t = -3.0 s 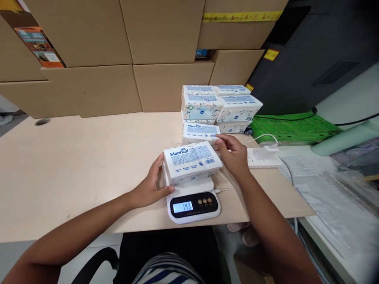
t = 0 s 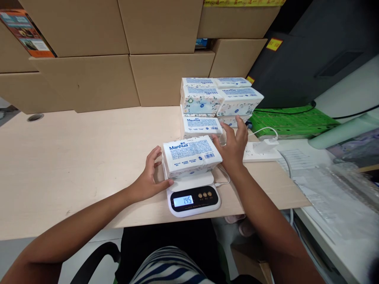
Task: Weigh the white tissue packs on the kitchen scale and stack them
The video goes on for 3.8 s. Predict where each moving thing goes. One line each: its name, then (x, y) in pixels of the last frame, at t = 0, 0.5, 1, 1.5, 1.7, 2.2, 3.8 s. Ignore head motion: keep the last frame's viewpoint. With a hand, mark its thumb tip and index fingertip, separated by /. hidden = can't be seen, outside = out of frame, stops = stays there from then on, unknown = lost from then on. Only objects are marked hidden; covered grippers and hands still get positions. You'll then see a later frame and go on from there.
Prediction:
white Manhua tissue pack: (192, 157) (191, 157) (187, 160) (110, 137) (86, 138) (85, 125) (79, 114)
left hand: (172, 182)/(160, 145) (172, 183)/(159, 145) (138, 158)/(143, 137) (48, 141)/(81, 130) (63, 157)/(82, 133) (75, 148)/(89, 141) (81, 139)/(95, 136)
right hand: (215, 135)/(218, 124) (219, 133)/(226, 122) (192, 164)/(188, 140) (106, 155)/(96, 133) (85, 149)/(76, 129) (81, 135)/(75, 120) (107, 133)/(94, 126)

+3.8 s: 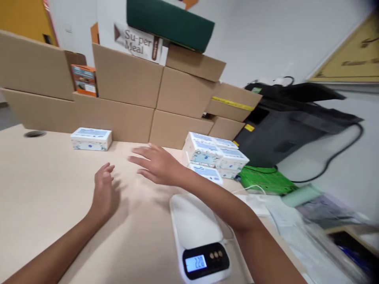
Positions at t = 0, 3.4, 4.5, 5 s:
white Manhua tissue pack: (205, 174) (209, 206) (213, 206) (213, 206)
left hand: (106, 170)/(113, 166) (168, 195)/(171, 183) stops
right hand: (137, 169)/(126, 160) (245, 216)/(222, 182) (256, 203)/(235, 176) (252, 208)/(234, 177)

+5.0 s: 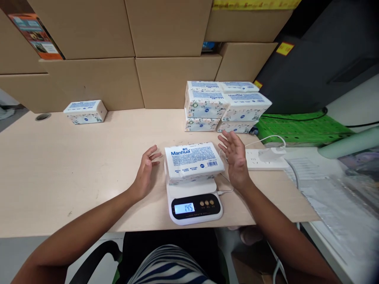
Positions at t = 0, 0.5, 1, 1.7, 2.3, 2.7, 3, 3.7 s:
white Manhua tissue pack: (194, 163) (194, 163) (166, 163) (89, 107) (80, 97) stops
left hand: (146, 158)/(157, 147) (142, 158)/(148, 143) (167, 189)/(129, 156) (101, 147)/(70, 136) (104, 148)/(75, 132) (131, 150)/(119, 129) (165, 133)/(163, 128) (236, 118)/(223, 104)
right hand: (240, 161)/(229, 129) (244, 153)/(237, 127) (174, 176)/(175, 137) (96, 113)/(96, 96) (129, 122)/(130, 113) (246, 125)/(242, 124) (241, 126)/(239, 123) (266, 91)/(265, 90)

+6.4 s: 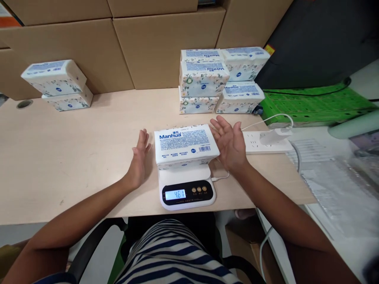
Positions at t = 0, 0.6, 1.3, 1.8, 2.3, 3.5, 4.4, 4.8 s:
white Manhua tissue pack: (186, 147) (186, 147) (88, 126) (64, 120) (56, 112) stops
white Manhua tissue pack: (240, 98) (240, 98) (240, 98) (240, 98) (240, 98) (230, 105) (182, 154) (177, 155)
left hand: (131, 144)/(142, 125) (127, 143)/(136, 123) (58, 118)/(62, 114) (50, 129)/(44, 126) unknown
right hand: (240, 119)/(213, 113) (241, 123)/(219, 113) (92, 133)/(94, 107) (70, 127)/(72, 112) (76, 128)/(77, 107) (238, 116)/(228, 95) (196, 166)/(176, 132) (182, 163)/(181, 122)

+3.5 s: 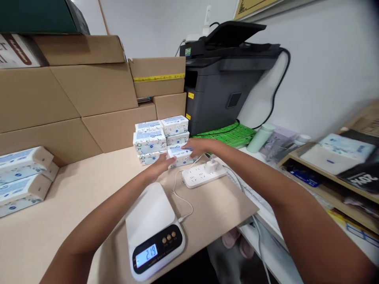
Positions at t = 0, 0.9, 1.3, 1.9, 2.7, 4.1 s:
white Manhua tissue pack: (181, 155) (148, 208) (144, 210) (153, 205) (154, 202) (147, 212)
left hand: (178, 152)/(174, 151) (103, 200)/(115, 181) unknown
right hand: (191, 160)/(180, 146) (161, 216)/(140, 190) (146, 218)/(145, 179) (176, 180)/(165, 169) (183, 172)/(172, 167) (155, 209)/(159, 179)

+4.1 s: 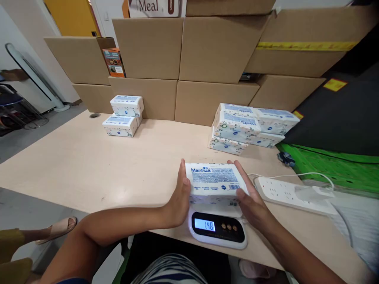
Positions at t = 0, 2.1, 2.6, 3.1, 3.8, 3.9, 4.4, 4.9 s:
white Manhua tissue pack: (214, 183) (117, 111) stops
white Manhua tissue pack: (237, 127) (237, 127) (239, 131) (227, 176) stops
left hand: (185, 179)/(181, 157) (207, 113)/(203, 107) (219, 123)/(229, 116) (187, 154)/(190, 145) (188, 153)/(190, 144) (188, 154)/(191, 145) (190, 154)/(193, 146) (187, 160)/(187, 149)
right hand: (233, 187)/(235, 161) (249, 122)/(268, 112) unknown

